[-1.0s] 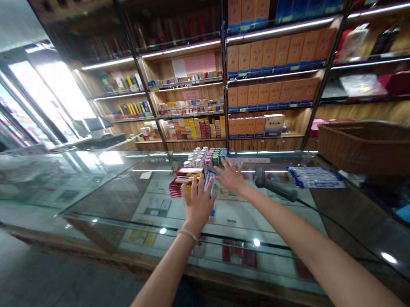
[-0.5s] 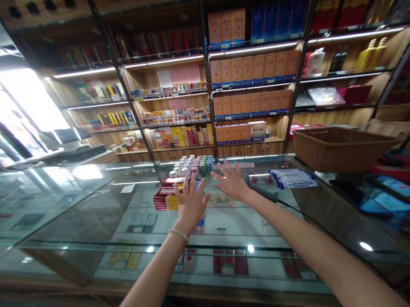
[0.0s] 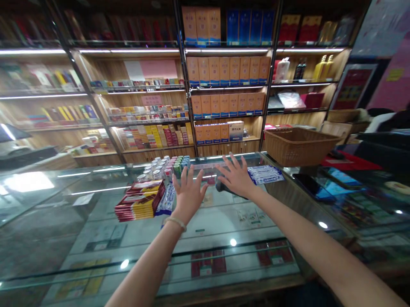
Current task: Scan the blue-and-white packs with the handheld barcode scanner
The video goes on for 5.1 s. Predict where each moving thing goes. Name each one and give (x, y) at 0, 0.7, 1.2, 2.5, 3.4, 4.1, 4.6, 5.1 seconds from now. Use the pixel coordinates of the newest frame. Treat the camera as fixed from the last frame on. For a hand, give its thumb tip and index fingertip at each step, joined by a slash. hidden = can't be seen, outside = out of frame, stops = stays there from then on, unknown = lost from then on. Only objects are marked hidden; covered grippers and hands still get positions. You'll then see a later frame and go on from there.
long blue-and-white candy pack: hidden hidden hidden (267, 174) (232, 162) (213, 171) stops
left hand: (206, 184)/(202, 171) (240, 176)/(238, 164) (257, 177)/(254, 166) (256, 178)/(256, 177) (219, 166)/(219, 164) (199, 176)/(199, 173) stops
right hand: (219, 177)/(216, 166) (268, 169)/(265, 159) (276, 167)/(274, 158) (279, 176)/(278, 174) (245, 162)/(245, 161) (225, 171)/(224, 169) (226, 173)/(226, 168) (227, 172)/(227, 171)

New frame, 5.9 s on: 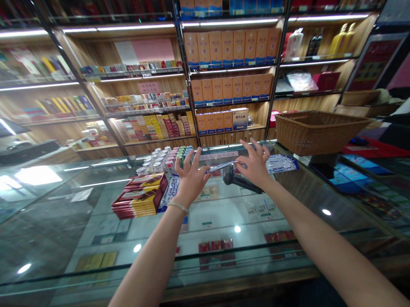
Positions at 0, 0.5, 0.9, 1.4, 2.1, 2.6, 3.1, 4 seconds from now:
black handheld barcode scanner: (240, 180) (240, 180) (240, 180) (240, 180) (240, 180) (237, 178) (236, 168) (225, 177)
long blue-and-white candy pack: (222, 166) (221, 166) (222, 167) (221, 168) (212, 162) (210, 163) (208, 161) (203, 160)
left hand: (209, 174)/(209, 171) (209, 172)/(208, 174) (209, 172)/(209, 173) (214, 176)/(215, 168) (200, 172)/(200, 167) (199, 172)/(200, 168) (196, 171)/(196, 167) (192, 170)/(192, 166)
right hand: (237, 162)/(237, 166) (233, 165)/(230, 157) (232, 167)/(232, 162) (228, 170)/(227, 165) (227, 179)/(236, 152) (231, 189)/(236, 168) (234, 178)/(235, 168) (225, 186)/(225, 176)

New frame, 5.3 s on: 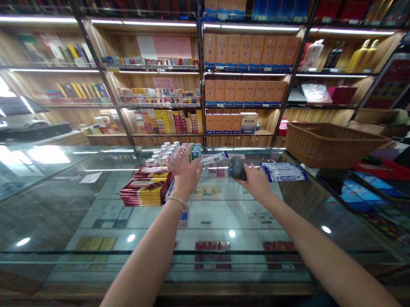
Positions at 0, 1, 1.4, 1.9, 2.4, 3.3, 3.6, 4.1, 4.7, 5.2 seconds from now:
long blue-and-white candy pack: (214, 159) (220, 161) (227, 168) (227, 171) (227, 168) (230, 171) (229, 170) (230, 168) (230, 166) (225, 165)
left hand: (200, 168)/(201, 163) (207, 170)/(208, 165) (216, 174)/(218, 169) (220, 176)/(220, 172) (217, 172)/(216, 169) (220, 172)/(217, 174) (221, 176)/(219, 166) (218, 173)/(217, 169) (217, 172)/(215, 168) (209, 171)/(207, 166)
right hand: (236, 177)/(241, 170) (232, 176)/(240, 156) (236, 173)/(236, 165) (238, 172)/(235, 169) (239, 169)/(238, 168) (236, 173)/(236, 167) (235, 172)/(236, 167) (234, 171)/(241, 154) (246, 161)/(248, 164) (243, 161)/(243, 163)

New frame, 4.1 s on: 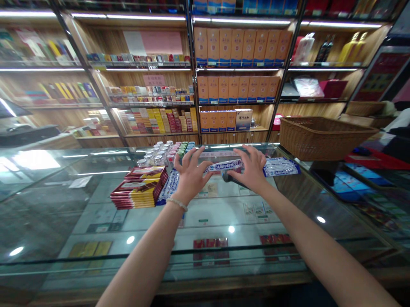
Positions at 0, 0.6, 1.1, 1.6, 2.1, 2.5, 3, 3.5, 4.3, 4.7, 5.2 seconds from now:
long blue-and-white candy pack: (224, 165) (223, 164) (218, 163) (188, 174) (181, 182) (176, 186) (177, 187) (179, 187) (176, 186) stops
left hand: (212, 171)/(211, 167) (211, 170)/(209, 166) (203, 170)/(201, 165) (178, 187)/(173, 184) (175, 199)/(172, 196) (174, 206)/(172, 201) (175, 206)/(174, 197) (176, 208)/(177, 203) (176, 208)/(177, 201) (177, 207)/(177, 191) (180, 204)/(175, 186)
right hand: (228, 169)/(234, 151) (240, 158)/(242, 161) (237, 158)/(237, 160) (208, 159)/(208, 160) (190, 163)/(190, 165) (185, 170)/(184, 171) (184, 173)/(183, 172) (189, 172)/(186, 176) (187, 174)/(183, 178) (186, 171)/(181, 164) (180, 171)/(180, 159)

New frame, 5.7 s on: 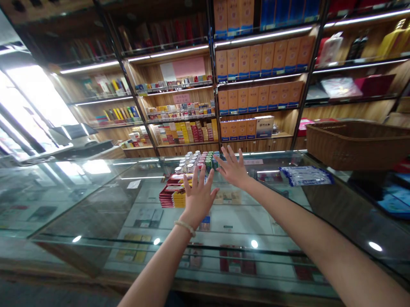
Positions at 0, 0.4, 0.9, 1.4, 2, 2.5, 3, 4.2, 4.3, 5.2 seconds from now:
long blue-and-white candy pack: hidden hidden hidden hidden hidden (307, 172) (308, 173) (259, 159) (255, 161) (250, 168)
left hand: (216, 188)/(213, 170) (234, 173)/(229, 158) (256, 166)/(254, 153) (284, 164)/(282, 153) (297, 168)/(295, 157) (295, 177)/(296, 171) (294, 178)/(293, 175) (243, 161)/(243, 159) (238, 163)/(237, 161) (234, 168)/(234, 170)

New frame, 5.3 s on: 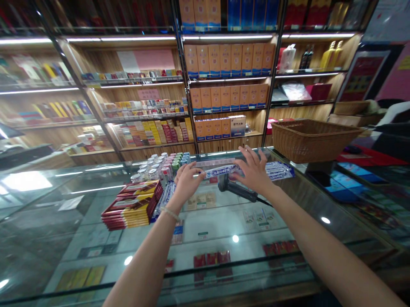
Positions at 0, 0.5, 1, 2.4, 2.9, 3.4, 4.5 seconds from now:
left hand: (203, 173)/(204, 174) (205, 175)/(205, 176) (211, 180)/(205, 172) (209, 177)/(206, 181) (213, 182)/(213, 174) (206, 178)/(205, 173) (202, 176)/(200, 172)
right hand: (233, 172)/(234, 164) (232, 174)/(232, 169) (232, 173)/(232, 169) (231, 175)/(230, 169) (228, 176)/(228, 171) (232, 170)/(234, 166) (226, 192)/(232, 172)

